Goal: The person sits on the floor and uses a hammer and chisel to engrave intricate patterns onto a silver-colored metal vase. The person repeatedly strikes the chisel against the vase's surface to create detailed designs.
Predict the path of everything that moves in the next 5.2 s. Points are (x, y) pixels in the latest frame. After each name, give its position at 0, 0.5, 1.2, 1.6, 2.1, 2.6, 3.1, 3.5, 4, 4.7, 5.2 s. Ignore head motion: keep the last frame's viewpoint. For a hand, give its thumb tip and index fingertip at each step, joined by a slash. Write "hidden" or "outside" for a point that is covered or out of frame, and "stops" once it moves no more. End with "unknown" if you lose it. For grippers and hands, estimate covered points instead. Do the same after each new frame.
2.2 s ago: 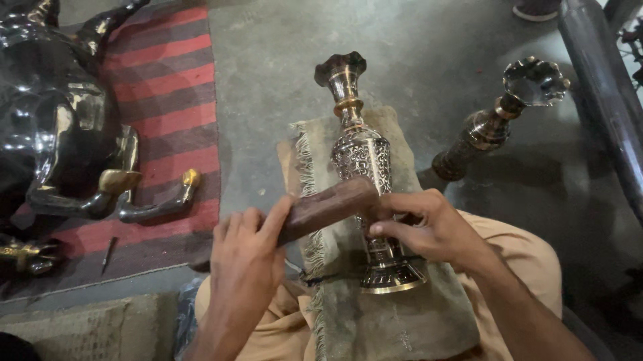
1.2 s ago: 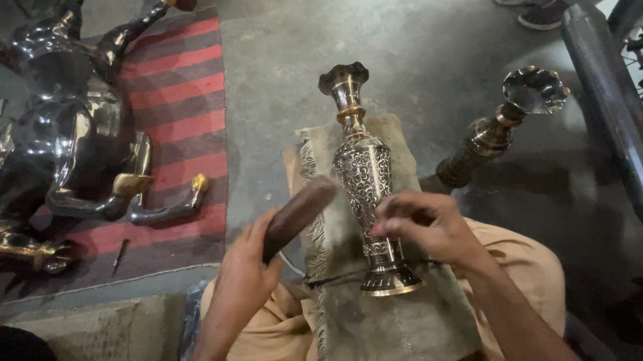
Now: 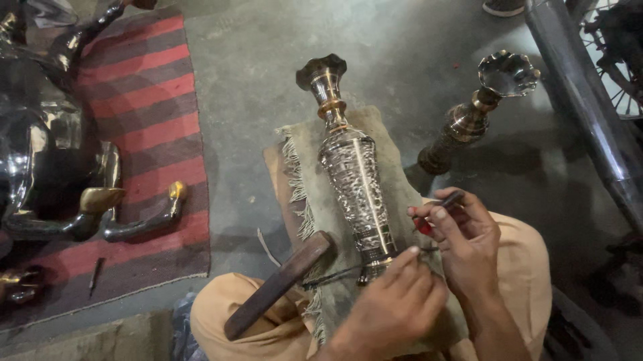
dark wooden mallet stick: (278, 286) (279, 281) (276, 244) (266, 245) (270, 241) (274, 235) (267, 228) (270, 223) (279, 246) (276, 241) (272, 242)
small chisel with red band: (438, 211) (381, 219) (372, 226) (371, 233) (371, 233) (368, 225) (371, 224) (373, 224) (371, 223) (366, 227) (372, 233)
left hand: (428, 296)/(429, 282) (302, 267)/(287, 241) (255, 271)/(273, 214) (244, 249)/(277, 205) (252, 260)/(270, 206) (253, 252)/(272, 201) (245, 237)/(274, 191) (252, 227)/(278, 184) (276, 279)/(271, 221) (263, 271)/(270, 214) (249, 250)/(269, 209)
right hand: (437, 210)/(437, 195) (376, 230)/(374, 210) (372, 233)/(369, 212) (370, 234)/(367, 218) (369, 233)/(366, 219) (371, 233)/(368, 219) (374, 229)/(370, 208) (370, 230)/(369, 213) (374, 234)/(368, 207) (371, 239)/(367, 217) (376, 237)/(368, 220)

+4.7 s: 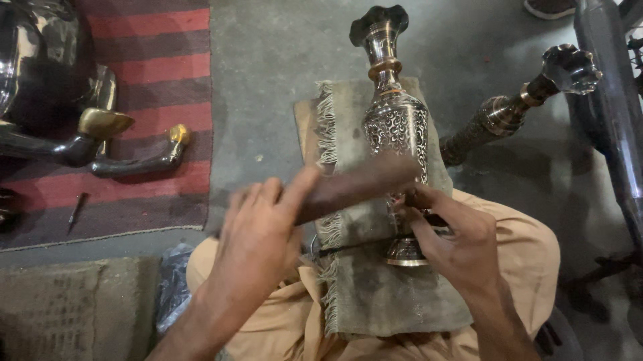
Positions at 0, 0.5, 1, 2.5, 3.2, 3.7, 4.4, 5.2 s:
dark wooden mallet stick: (316, 198) (313, 197) (314, 188) (340, 169) (319, 174) (324, 166) (340, 160) (364, 156)
small chisel with red band: (405, 200) (408, 207) (411, 200) (416, 194) (411, 196) (421, 190) (426, 185) (419, 192)
left hand: (290, 228)/(313, 168) (280, 203)/(315, 161) (281, 193)/(324, 152) (307, 204)/(330, 141) (293, 177)/(338, 138) (295, 180)/(343, 128) (309, 195)/(327, 134) (325, 192)/(372, 119)
right hand: (408, 213)/(408, 189) (411, 211)/(406, 193) (409, 206)/(409, 189) (411, 203)/(416, 187) (413, 203)/(414, 182) (418, 198)/(422, 179) (426, 192)/(424, 168) (417, 204)/(422, 180)

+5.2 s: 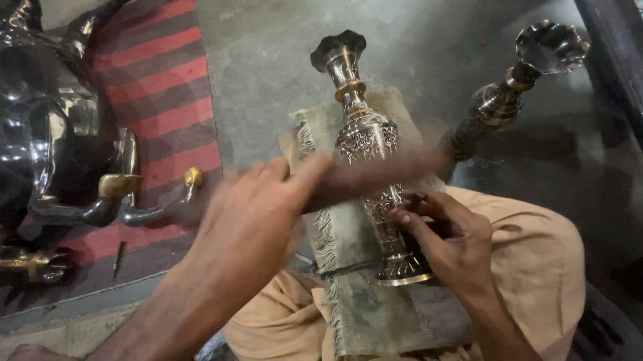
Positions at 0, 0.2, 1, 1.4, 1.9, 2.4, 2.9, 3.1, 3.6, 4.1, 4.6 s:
dark wooden mallet stick: (327, 187) (309, 194) (330, 176) (330, 175) (331, 168) (305, 176) (290, 245) (298, 270) (302, 263) (293, 277) (293, 277)
small chisel with red band: (404, 206) (402, 210) (402, 206) (403, 208) (407, 204) (430, 199) (455, 216) (542, 283) outside (515, 273) (433, 222)
left hand: (297, 225)/(326, 152) (283, 202)/(320, 161) (298, 209)/(325, 148) (291, 202)/(325, 146) (289, 203)/(321, 142) (273, 207)/(296, 151) (290, 285)/(280, 248) (302, 295)/(301, 258) (304, 291)/(312, 261) (442, 300)/(456, 279) (408, 292)/(416, 284)
right hand: (403, 217)/(405, 192) (402, 217)/(404, 195) (401, 219)/(399, 199) (403, 218)/(399, 199) (405, 215)/(404, 195) (431, 197)/(429, 183) (458, 222)/(454, 210) (547, 280)/(544, 271) outside (515, 274)/(515, 251) (429, 220)/(429, 207)

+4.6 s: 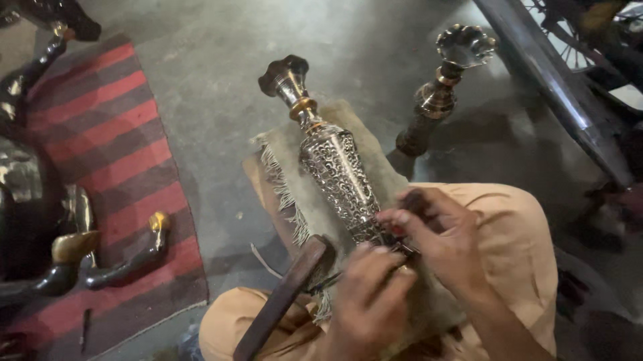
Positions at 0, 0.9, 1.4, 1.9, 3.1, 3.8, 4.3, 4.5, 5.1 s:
dark wooden mallet stick: (280, 299) (280, 241) (269, 235) (284, 227) (273, 218) (280, 226) (256, 239) (279, 241) (272, 249)
small chisel with red band: (404, 213) (377, 212) (378, 219) (378, 217) (387, 210) (404, 191) (357, 208) (352, 210) (370, 205)
left hand: (395, 283)/(401, 273) (274, 276)/(266, 219) (258, 243)/(275, 193) (259, 247)/(276, 192) (257, 237)/(275, 184) (279, 262)/(263, 206) (298, 264)/(277, 230) (287, 275)/(267, 234) (281, 290)/(258, 239)
right hand: (399, 212)/(397, 200) (379, 221)/(379, 200) (375, 223)/(377, 209) (375, 220)/(377, 202) (385, 217)/(381, 205) (407, 190)/(404, 180) (365, 218)/(352, 197) (362, 221)/(348, 197) (372, 213)/(358, 199)

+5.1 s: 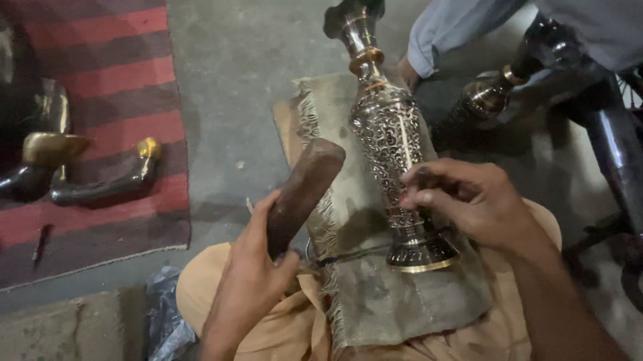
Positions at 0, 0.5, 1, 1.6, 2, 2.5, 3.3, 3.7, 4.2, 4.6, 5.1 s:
dark wooden mallet stick: (294, 209) (318, 207) (317, 207) (320, 200) (322, 190) (318, 182) (315, 172) (318, 168) (296, 185) (342, 195) (326, 179)
small chisel with red band: (415, 188) (400, 190) (396, 195) (398, 186) (398, 187) (397, 184) (398, 182) (396, 184) (403, 187) (401, 199) (403, 184)
left hand: (291, 254)/(277, 194) (304, 249)/(298, 186) (293, 243)/(301, 175) (301, 239)/(296, 175) (293, 228)/(302, 160) (294, 225)/(303, 163) (296, 220)/(304, 154) (299, 212)/(305, 147) (324, 228)/(297, 177) (300, 225)/(322, 159) (309, 224)/(298, 163)
right hand: (416, 196)/(402, 177) (408, 205)/(401, 173) (404, 212)/(391, 197) (403, 203)/(397, 174) (401, 203)/(393, 176) (403, 202)/(394, 179) (405, 201)/(394, 176) (405, 200)/(393, 176) (411, 203)/(398, 179) (408, 208)/(394, 193) (409, 201)/(398, 176)

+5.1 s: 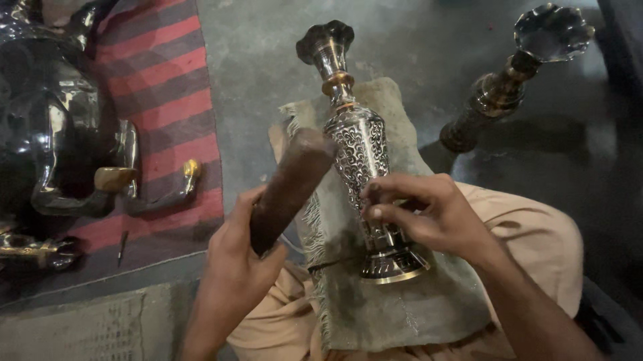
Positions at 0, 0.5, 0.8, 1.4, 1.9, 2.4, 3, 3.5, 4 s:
dark wooden mallet stick: (283, 201) (293, 204) (288, 191) (292, 192) (291, 197) (271, 215) (274, 265) (274, 265) (284, 259)
small chisel with red band: (372, 199) (374, 203) (370, 198) (370, 198) (374, 197) (417, 174) (442, 153) (450, 207) (391, 207)
left hand: (279, 238)/(264, 187) (273, 234)/(274, 178) (276, 228)/(274, 172) (278, 226)/(276, 168) (268, 221)/(279, 167) (266, 252)/(252, 207) (379, 281)/(381, 267) (416, 279)/(416, 276) (297, 281)/(293, 248)
right hand: (377, 215)/(367, 191) (375, 216)/(368, 200) (377, 214)/(366, 193) (382, 211)/(369, 187) (381, 213)/(369, 190) (420, 175)/(415, 165) (431, 159)/(447, 156) (452, 204)/(450, 189) (387, 215)/(389, 193)

